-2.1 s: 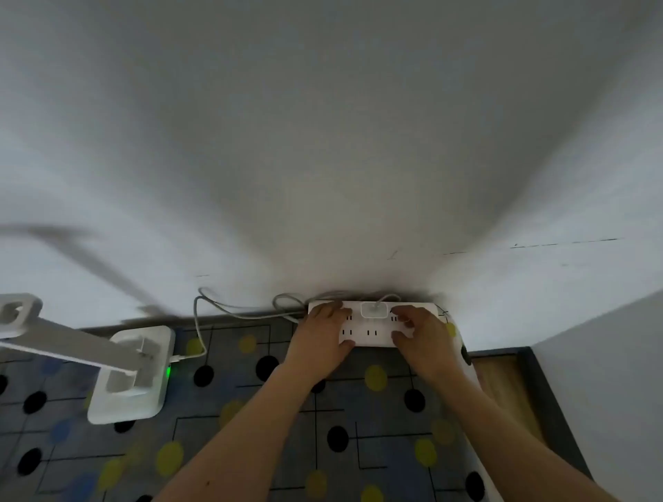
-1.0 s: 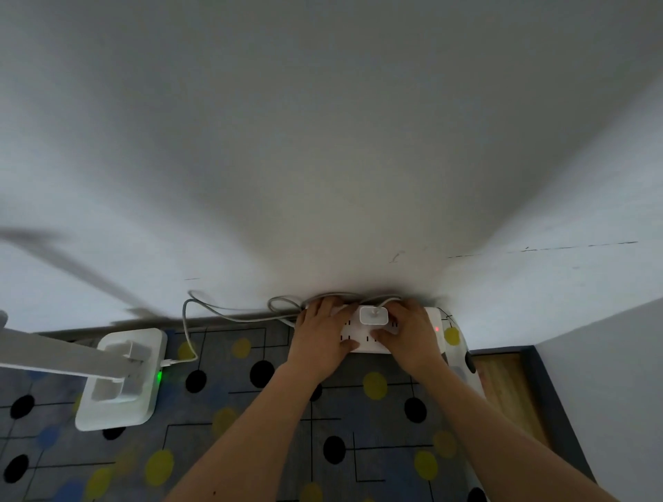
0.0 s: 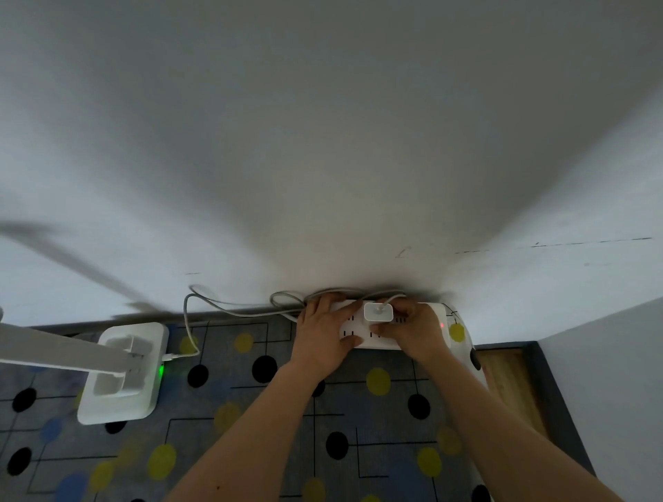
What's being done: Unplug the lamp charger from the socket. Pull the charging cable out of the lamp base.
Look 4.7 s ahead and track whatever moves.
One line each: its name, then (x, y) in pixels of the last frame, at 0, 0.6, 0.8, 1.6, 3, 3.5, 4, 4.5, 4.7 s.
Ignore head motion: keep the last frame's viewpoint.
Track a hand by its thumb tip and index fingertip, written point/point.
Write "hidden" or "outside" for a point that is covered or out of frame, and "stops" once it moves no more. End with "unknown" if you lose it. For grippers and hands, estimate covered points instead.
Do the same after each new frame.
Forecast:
white charger with cable: (378, 312) (379, 311) (379, 307) (360, 375) (329, 400) stops
left hand: (359, 334)/(359, 294) (359, 334)/(359, 294) (360, 334)/(360, 294) (321, 332)/(326, 319) (128, 375)/(81, 353) (157, 356)/(148, 333) (152, 359)/(140, 334) stops
right hand: (369, 328)/(375, 308) (369, 326)/(374, 306) (372, 320)/(375, 301) (352, 360)/(355, 344) (161, 373)/(151, 372) (172, 359)/(169, 355) (176, 350)/(173, 349) (180, 352)/(178, 352) (181, 354)/(178, 353)

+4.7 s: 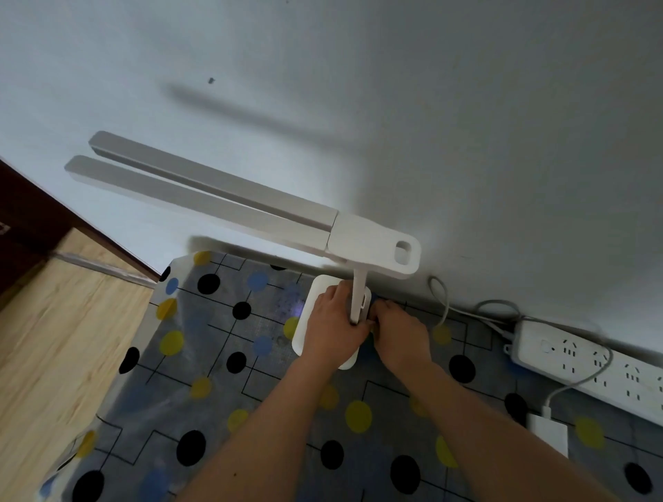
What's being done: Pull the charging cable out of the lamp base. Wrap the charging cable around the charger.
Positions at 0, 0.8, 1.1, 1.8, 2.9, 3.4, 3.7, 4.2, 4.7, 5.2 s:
white charger with cable: (549, 432) (549, 432) (549, 432) hidden (545, 442) (593, 439) (608, 393) (628, 371) (596, 351) outside
left hand: (366, 320)/(354, 291) (363, 321)/(355, 291) (364, 320)/(354, 294) (373, 340)/(354, 335) (556, 408)/(538, 397) (608, 395)/(616, 404) outside outside (639, 284)/outside outside
right hand: (379, 322)/(376, 321) (395, 337)/(385, 322) (403, 335)/(388, 317) (509, 369)/(501, 364) (648, 439)/(635, 395) (635, 408)/(627, 360) (657, 376)/(642, 355) (613, 353)/(601, 335) outside outside

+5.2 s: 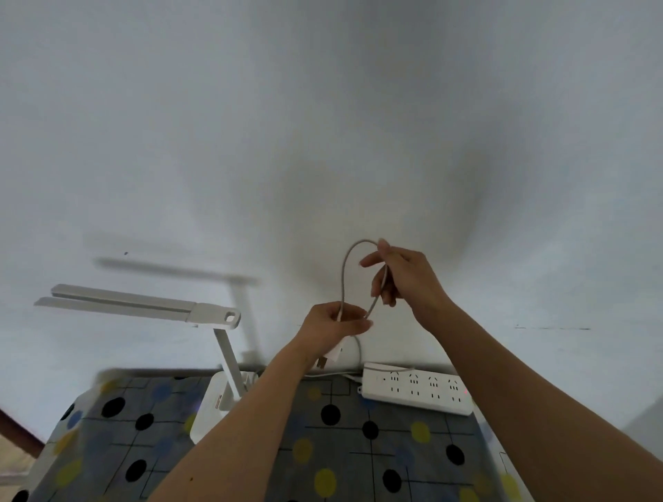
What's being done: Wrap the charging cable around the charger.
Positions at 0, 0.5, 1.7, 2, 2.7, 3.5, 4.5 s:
white charger with cable: (334, 347) (343, 338) (328, 336) (339, 329) (337, 352) (337, 346) (330, 352)
left hand: (371, 318)/(367, 310) (363, 292)/(369, 319) (371, 300)/(365, 311) (368, 316)/(361, 305) (383, 344)/(378, 326) (359, 302)/(358, 337) (382, 337)/(372, 325)
right hand: (380, 238)/(362, 264) (395, 232)/(371, 251) (388, 339)/(395, 352) (382, 300)/(387, 313) (364, 255)/(372, 263) (390, 280)/(380, 290) (395, 302)/(404, 306)

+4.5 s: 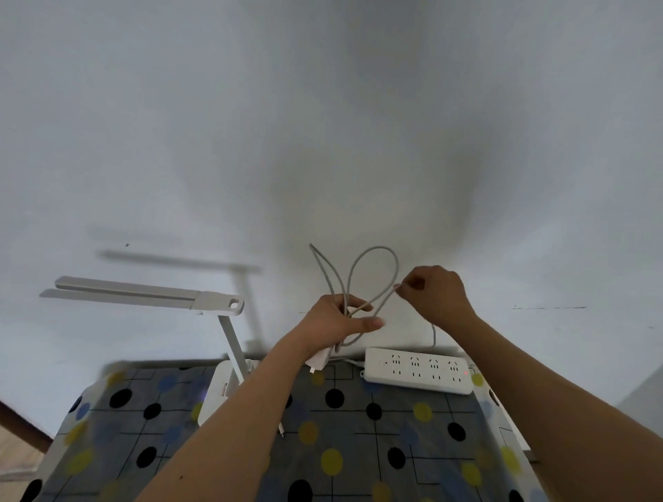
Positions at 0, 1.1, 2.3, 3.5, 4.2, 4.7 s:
white charger with cable: (334, 335) (340, 315) (349, 305) (342, 297) (329, 303) (341, 316)
left hand: (384, 318)/(373, 307) (357, 283)/(362, 302) (391, 307)/(380, 288) (362, 263)/(366, 267) (361, 279)/(353, 287) (383, 303)/(375, 303)
right hand: (395, 285)/(404, 289) (384, 276)/(379, 275) (398, 258)/(400, 260) (355, 355)/(348, 339) (390, 327)/(405, 335) (399, 273)/(397, 286)

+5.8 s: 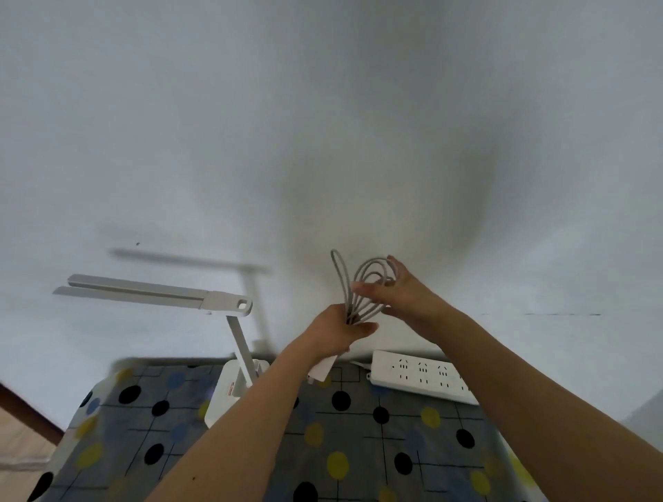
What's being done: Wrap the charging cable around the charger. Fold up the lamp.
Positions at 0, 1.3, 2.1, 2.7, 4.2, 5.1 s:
white charger with cable: (344, 323) (317, 305) (158, 299) (157, 303) (179, 337) (207, 344)
white folding desk lamp: (240, 350) (240, 350) (220, 345) (225, 350) (235, 349) (241, 359)
left hand: (376, 321)/(358, 327) (344, 290)/(344, 315) (152, 292)/(162, 292) (150, 301)/(161, 293) (191, 332)/(189, 345) (224, 349)/(226, 350)
right hand: (350, 288)/(383, 258) (328, 223)/(321, 241) (246, 340)/(249, 320) (218, 339)/(234, 332) (230, 351)/(238, 330) (234, 354)/(242, 327)

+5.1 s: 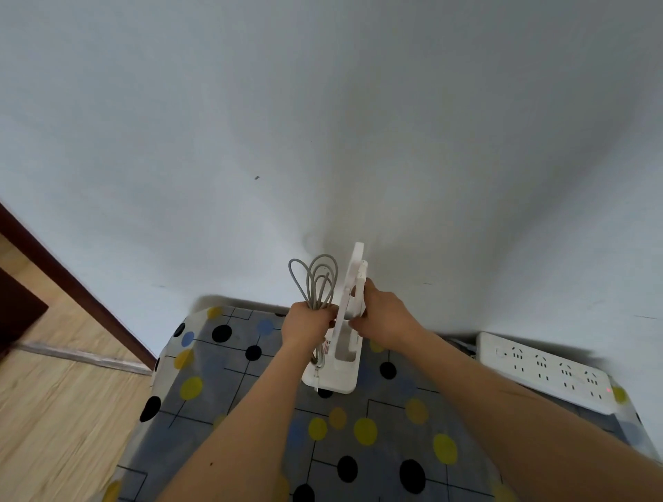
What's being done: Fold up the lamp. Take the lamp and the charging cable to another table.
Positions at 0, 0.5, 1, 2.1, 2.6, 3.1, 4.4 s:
white charger with cable: (315, 300) (309, 301) (288, 296) (303, 289) (409, 290) outside hidden
white folding desk lamp: (347, 321) (346, 322) (343, 320) (359, 323) (470, 342) outside hidden
left hand: (333, 309)/(335, 311) (329, 308)/(332, 310) (308, 294)/(312, 296) (321, 279)/(326, 284) (428, 282)/(436, 290) outside unknown
right hand: (350, 318)/(356, 289) (351, 321)/(354, 293) (353, 321)/(354, 299) (360, 318)/(366, 296) (478, 336)/(485, 317) outside unknown

